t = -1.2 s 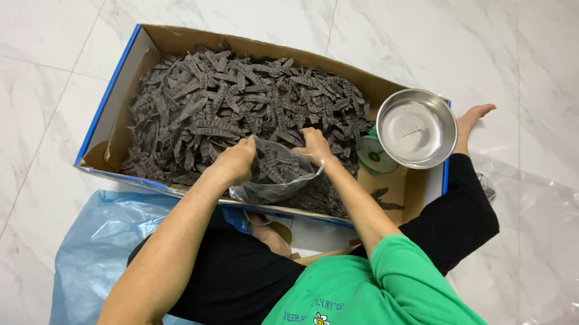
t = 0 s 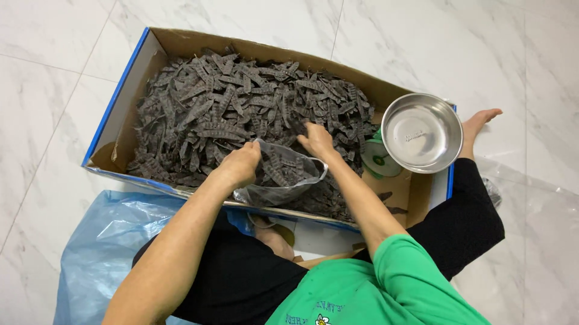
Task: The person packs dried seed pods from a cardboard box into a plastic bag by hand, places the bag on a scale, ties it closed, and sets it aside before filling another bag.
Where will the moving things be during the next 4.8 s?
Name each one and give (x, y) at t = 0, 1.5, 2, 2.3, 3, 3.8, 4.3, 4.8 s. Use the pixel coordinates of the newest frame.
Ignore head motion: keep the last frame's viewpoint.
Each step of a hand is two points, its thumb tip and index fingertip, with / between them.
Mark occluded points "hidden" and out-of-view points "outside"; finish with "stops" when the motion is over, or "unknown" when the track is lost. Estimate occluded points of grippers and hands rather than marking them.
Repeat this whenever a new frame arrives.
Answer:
handful of dried seed pods: hidden hidden hidden (329, 109) (336, 122) (279, 150) (275, 157) hidden
left hand: (245, 172)/(255, 141) (251, 173)/(253, 167) (250, 162)/(254, 161) (245, 164)/(247, 162) (242, 163)/(244, 162) (244, 167)/(246, 156) (246, 165)/(249, 151) (245, 160)/(249, 144)
right hand: (299, 136)/(306, 129) (309, 140)/(320, 100) (330, 130)/(330, 122) (325, 117)/(328, 104) (331, 127)/(337, 123) (277, 159)/(279, 147) (283, 161)/(282, 154) (290, 150)/(292, 136)

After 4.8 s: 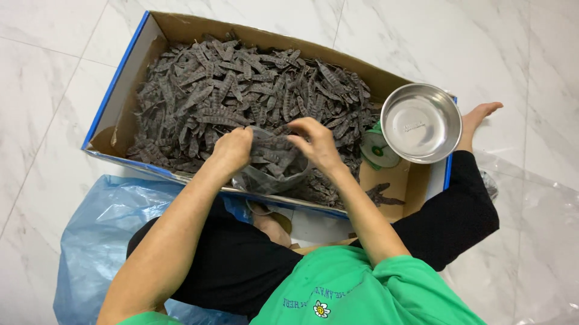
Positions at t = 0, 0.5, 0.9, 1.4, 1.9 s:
clear plastic bag of seed pods: (273, 163) (274, 166) (276, 172) (296, 160) (296, 173)
left hand: (244, 151)/(247, 136) (240, 152)/(242, 146) (236, 148)/(234, 140) (277, 121)/(269, 120) (330, 140)/(306, 144)
right hand: (288, 141)/(290, 126) (306, 152)/(307, 155) (318, 160)/(316, 162) (325, 153)/(323, 152) (299, 147)/(299, 147)

